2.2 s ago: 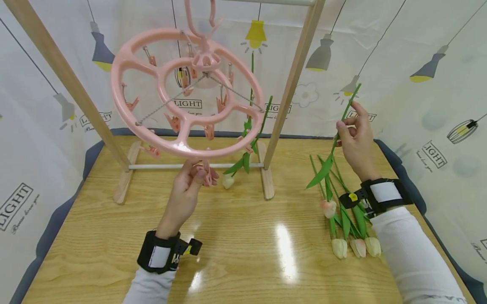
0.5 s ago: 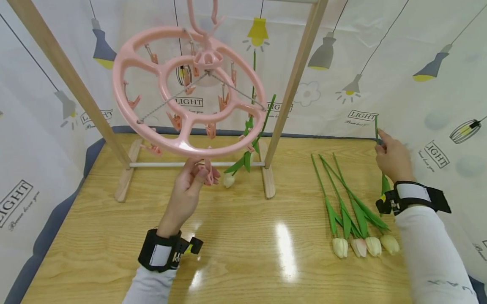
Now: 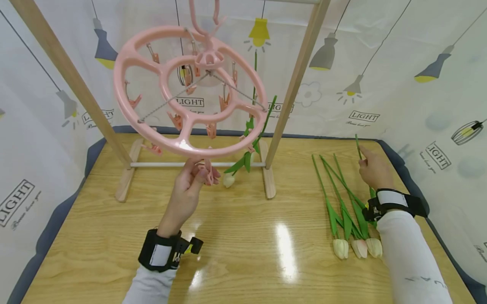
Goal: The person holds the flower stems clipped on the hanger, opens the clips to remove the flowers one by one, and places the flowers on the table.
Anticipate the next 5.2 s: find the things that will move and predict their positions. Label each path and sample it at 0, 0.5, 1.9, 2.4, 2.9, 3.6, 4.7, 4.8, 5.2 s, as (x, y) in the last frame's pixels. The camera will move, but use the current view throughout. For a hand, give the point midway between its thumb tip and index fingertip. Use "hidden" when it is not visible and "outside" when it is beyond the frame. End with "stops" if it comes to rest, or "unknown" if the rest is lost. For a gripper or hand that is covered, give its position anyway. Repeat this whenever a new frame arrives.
pink tulip: (372, 193) (354, 196) (357, 201) hidden hidden (372, 207) stops
white tulip: (253, 146) (253, 146) (253, 146) (253, 146) (253, 146) (259, 151) (246, 165) (243, 167) (234, 170)
left hand: (213, 161) (213, 162) (214, 160) (216, 164) (220, 165) (221, 167) (240, 158) (238, 162) (233, 157)
right hand: (355, 153) (346, 162) (344, 170) (344, 150) (306, 139) (261, 145) (247, 160) (246, 162) (244, 164)

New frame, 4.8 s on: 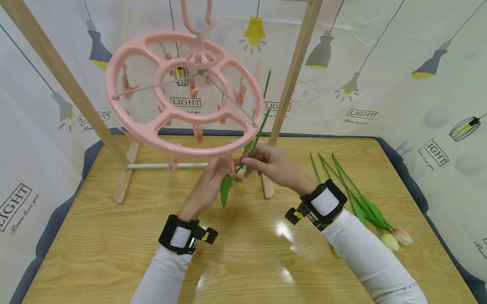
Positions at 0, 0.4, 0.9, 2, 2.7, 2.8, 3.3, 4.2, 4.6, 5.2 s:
pink round clip hanger: (186, 94) (191, 91) (188, 91) (195, 94) (195, 92) (194, 92) (192, 92) (197, 92) (195, 91) (195, 89)
white tulip: (239, 167) (229, 171) (225, 171) (226, 171) (224, 173) (223, 173) (223, 175) (240, 169) (244, 169) (255, 167)
left hand: (235, 162) (230, 157) (221, 160) (216, 157) (222, 160) (222, 160) (222, 160) (212, 156) (209, 156) (202, 159)
right hand: (243, 162) (240, 164) (244, 156) (252, 144) (250, 145) (250, 145) (248, 146) (252, 141) (261, 133) (272, 129)

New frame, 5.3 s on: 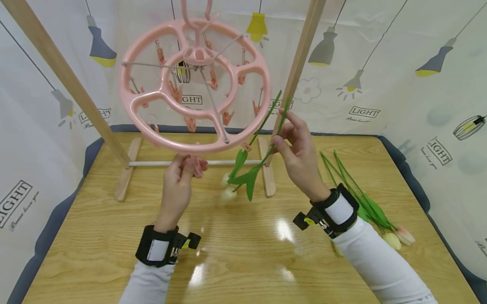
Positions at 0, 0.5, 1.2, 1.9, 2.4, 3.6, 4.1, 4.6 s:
white tulip: (260, 165) (284, 157) (314, 147) (353, 143) (374, 150) (404, 161) (410, 176) (391, 174)
right hand: (277, 126) (303, 114) (332, 103) (361, 96) (372, 105) (396, 115) (388, 130) (370, 151)

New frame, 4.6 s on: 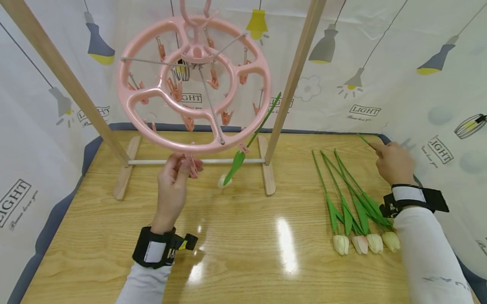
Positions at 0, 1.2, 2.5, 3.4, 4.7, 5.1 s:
white tulip: (392, 173) (367, 188) (372, 198) (385, 204) stops
white tulip: (245, 148) (245, 148) (245, 148) (245, 148) (254, 152) (245, 163)
left hand: (196, 155) (196, 155) (196, 155) (204, 163) (205, 163) (230, 166)
right hand: (370, 150) (348, 165) (335, 169) (321, 147) (260, 144) (254, 151)

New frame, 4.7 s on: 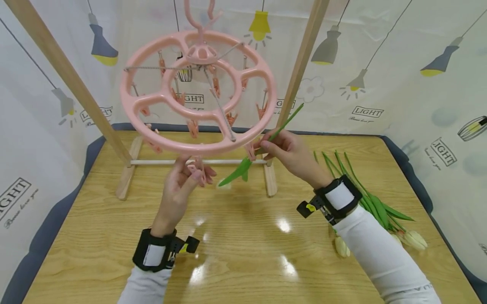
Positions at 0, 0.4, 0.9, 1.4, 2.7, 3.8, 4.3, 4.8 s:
white tulip: (255, 154) (246, 164) (240, 169) (229, 169) (222, 171) (218, 173) stops
left hand: (207, 163) (231, 166) (240, 175) (231, 172) (222, 159) (217, 158) (214, 158) (214, 155)
right hand: (261, 145) (256, 152) (252, 157) (262, 143) (256, 140) (245, 144) stops

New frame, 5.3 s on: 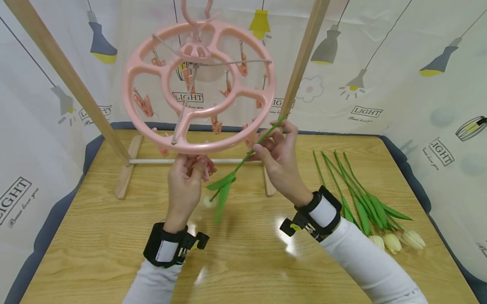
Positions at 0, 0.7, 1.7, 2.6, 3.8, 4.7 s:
white tulip: (239, 166) (280, 151) (314, 151) (326, 161) (324, 180) hidden
right hand: (263, 135) (302, 113) (327, 105) (329, 118) (319, 144) unknown

